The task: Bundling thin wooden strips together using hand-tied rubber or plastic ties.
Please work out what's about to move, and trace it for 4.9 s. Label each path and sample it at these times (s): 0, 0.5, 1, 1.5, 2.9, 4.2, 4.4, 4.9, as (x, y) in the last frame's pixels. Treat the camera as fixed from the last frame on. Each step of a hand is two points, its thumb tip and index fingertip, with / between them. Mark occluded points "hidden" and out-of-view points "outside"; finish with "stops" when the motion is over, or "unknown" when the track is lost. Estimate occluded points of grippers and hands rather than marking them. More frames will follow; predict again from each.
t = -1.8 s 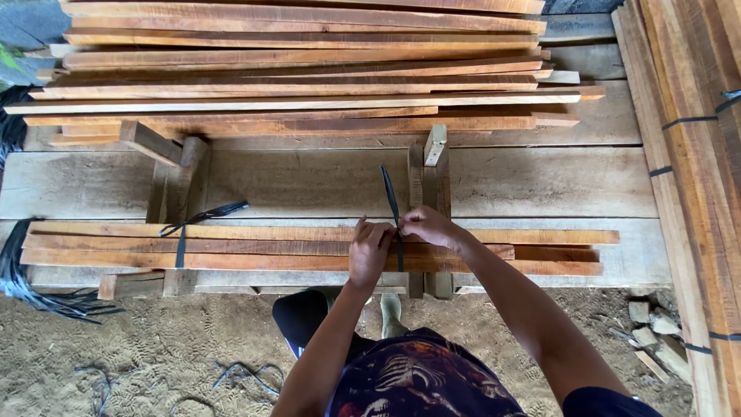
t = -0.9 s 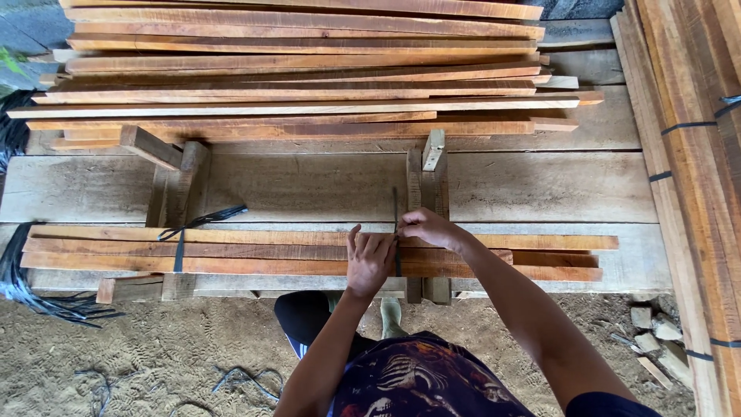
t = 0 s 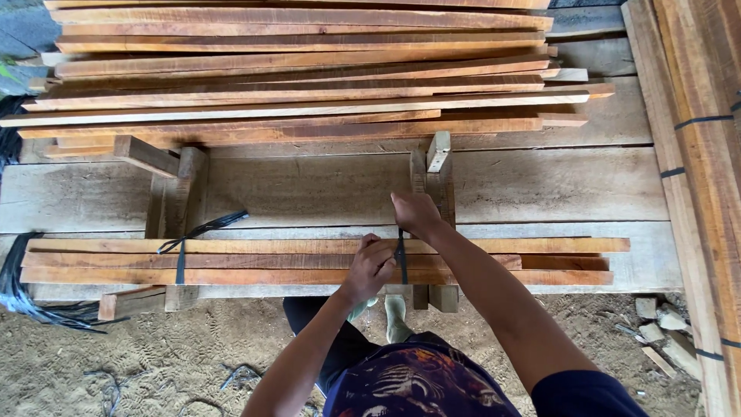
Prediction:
tied bundle of wooden strips: (324, 262) (324, 262) (324, 262) (331, 260) (290, 271) (293, 261) (291, 258) (289, 239)
black plastic tie: (401, 247) (400, 246) (402, 255) (410, 262) (393, 249) (392, 236) hidden hidden
left hand: (396, 254)/(386, 269) (392, 254)/(380, 269) (381, 233)/(383, 239) (379, 232)/(368, 244) (261, 283)/(245, 231) (248, 272)/(258, 236) (247, 272)/(262, 231) (249, 249)/(257, 205)
right hand: (397, 204)/(396, 202) (396, 207)/(392, 203) (394, 212)/(402, 221) (390, 230)/(397, 229) (355, 285)/(362, 228) (350, 280)/(360, 226) (344, 277)/(360, 220) (351, 238)/(361, 209)

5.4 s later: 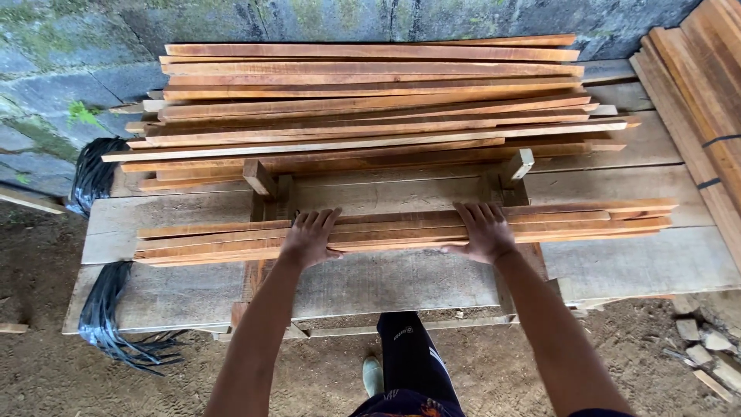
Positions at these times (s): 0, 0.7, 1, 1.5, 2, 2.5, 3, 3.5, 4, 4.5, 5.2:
tied bundle of wooden strips: (402, 231) (396, 229) (398, 231) (397, 231) (402, 233) (404, 243) (416, 241) (419, 238) (416, 241) stops
black plastic tie: hidden (500, 219) (503, 223) (501, 223) (501, 227) (500, 234) (486, 210) stops
left hand: (336, 257)/(339, 209) (337, 249)/(337, 214) (387, 247)/(388, 213) (380, 239)/(386, 212) (381, 254)/(386, 218) (433, 255)/(415, 222) (518, 249)/(519, 211) (521, 248)/(522, 215) stops
right hand: (443, 243)/(453, 203) (435, 246)/(446, 210) (389, 251)/(398, 214) (389, 246)/(397, 214) (408, 252)/(399, 217) (536, 250)/(531, 210) (587, 246)/(585, 206) (585, 242)/(588, 210) stops

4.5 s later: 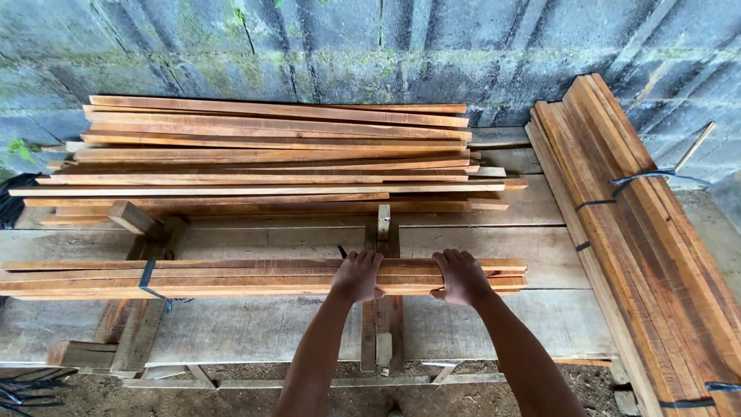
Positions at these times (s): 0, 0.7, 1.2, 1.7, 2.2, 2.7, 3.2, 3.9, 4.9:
tied bundle of wooden strips: (257, 277) (257, 278) (262, 276) (264, 275) (275, 268) (272, 271) (269, 268) (261, 271) (223, 271)
black plastic tie: (343, 253) (343, 253) (345, 253) (355, 275) (361, 264) (356, 266) (355, 264) (339, 268) (264, 264)
left hand: (379, 293)/(379, 259) (376, 295)/(379, 260) (380, 295)/(381, 260) (332, 291)/(343, 249) (225, 291)/(222, 251) (224, 292)/(216, 257) (225, 289)/(217, 253) (211, 289)/(217, 253) (80, 292)/(80, 261)
right hand: (437, 294)/(435, 258) (437, 294)/(435, 259) (435, 296)/(435, 260) (378, 296)/(395, 255) (282, 287)/(296, 256) (286, 289)/(303, 259) (287, 286)/(302, 254) (269, 289)/(285, 256) (127, 290)/(159, 258)

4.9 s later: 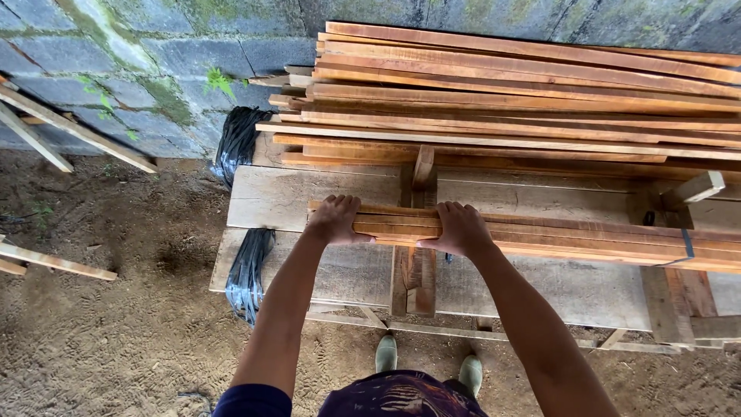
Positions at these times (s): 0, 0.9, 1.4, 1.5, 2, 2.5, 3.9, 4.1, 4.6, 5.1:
tied bundle of wooden strips: (567, 240) (573, 237) (573, 235) (573, 235) (573, 238) (570, 237) (574, 240) (576, 236) (570, 213) (571, 206)
black plastic tie: (687, 246) (682, 244) (685, 241) (686, 240) (684, 245) (677, 241) (710, 255) (706, 246) (683, 222) (680, 215)
left hand: (371, 241)/(355, 208) (307, 200)/(313, 196) (300, 193)/(311, 197) (298, 195)/(310, 196) (298, 203)/(314, 192) (298, 206)/(312, 198) (540, 252)/(529, 214) (544, 245)/(531, 206) (521, 205)/(511, 182) (546, 204)/(548, 181)
right hand: (421, 244)/(440, 213) (370, 240)/(394, 206) (351, 234)/(380, 203) (352, 233)/(380, 203) (329, 237)/(356, 201) (333, 233)/(357, 203) (583, 257)/(614, 229) (583, 251)/(607, 218) (583, 214)/(600, 189) (558, 203)/(555, 183)

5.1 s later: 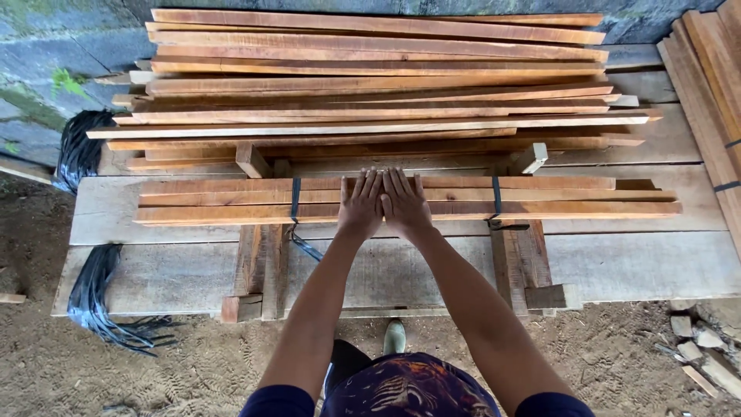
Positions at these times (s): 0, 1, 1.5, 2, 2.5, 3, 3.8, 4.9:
tied bundle of wooden strips: (402, 199) (401, 206) (402, 202) (408, 204) (411, 193) (405, 187) (399, 187) (372, 197)
black plastic tie: (497, 199) (512, 228) (520, 251) (555, 226) (493, 214) (499, 180) (497, 173) (455, 184)
left hand: (379, 200)/(381, 175) (323, 209)/(338, 192) (320, 210)/(338, 186) (320, 225)/(339, 186) (322, 205)/(332, 172) (372, 207)/(360, 171) (374, 208)/(366, 169) (228, 219)/(230, 190)
right hand: (383, 199)/(385, 177) (458, 219)/(456, 189) (463, 219)/(456, 184) (475, 227)/(461, 186) (475, 211)/(458, 173) (417, 205)/(425, 167) (413, 207)/(418, 166) (276, 222)/(288, 172)

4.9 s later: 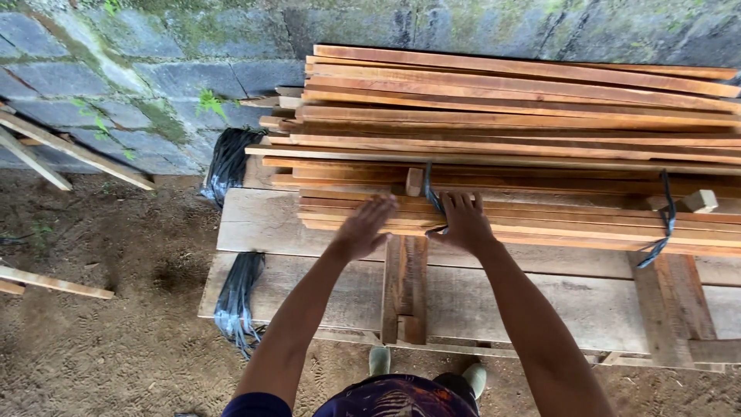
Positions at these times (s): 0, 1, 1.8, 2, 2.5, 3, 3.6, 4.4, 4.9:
tied bundle of wooden strips: (550, 226) (540, 220) (541, 216) (536, 214) (533, 213) (548, 220) (544, 229) (570, 223) (568, 221)
black plastic tie: (668, 222) (641, 215) (646, 209) (638, 208) (633, 205) (651, 218) (659, 231) (682, 224) (673, 212)
left hand: (393, 233)/(399, 206) (291, 198)/(303, 186) (283, 203)/(303, 191) (288, 197)/(303, 185) (295, 188)/(300, 173) (324, 195)/(334, 188) (407, 237)/(394, 199) (516, 244)/(543, 201) (522, 239)/(530, 196)
right hand: (430, 240)/(444, 194) (330, 227)/(344, 186) (320, 221)/(343, 187) (322, 220)/(343, 186) (317, 216)/(335, 184) (334, 220)/(341, 187) (411, 244)/(400, 209) (597, 246)/(601, 201) (602, 241)/(605, 200)

